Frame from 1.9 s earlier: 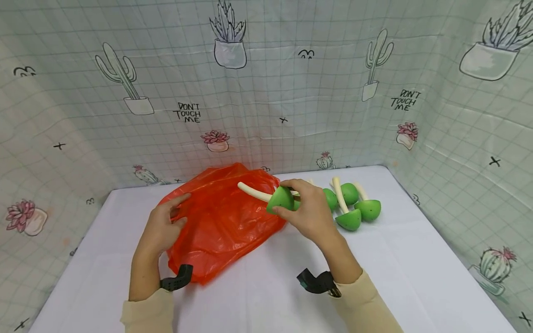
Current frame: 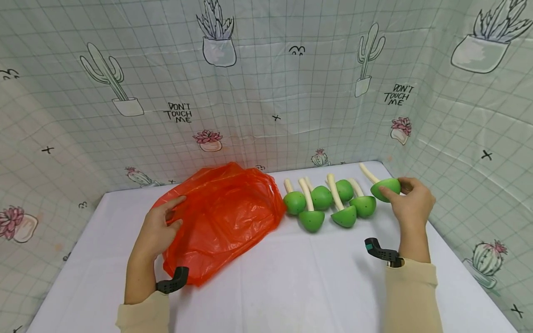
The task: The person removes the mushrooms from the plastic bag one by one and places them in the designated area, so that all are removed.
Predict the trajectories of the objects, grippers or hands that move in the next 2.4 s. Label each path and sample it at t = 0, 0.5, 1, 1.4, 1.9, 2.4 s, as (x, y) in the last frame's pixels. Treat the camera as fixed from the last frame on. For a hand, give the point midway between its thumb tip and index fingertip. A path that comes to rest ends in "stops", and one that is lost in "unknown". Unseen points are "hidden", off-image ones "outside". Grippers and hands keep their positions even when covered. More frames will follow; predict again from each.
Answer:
green toy mushroom with white stem: (383, 188) (390, 196) (387, 203) (388, 206) (387, 208) (379, 207)
right hand: (390, 181) (398, 191) (395, 196) (395, 199) (396, 195) (375, 174)

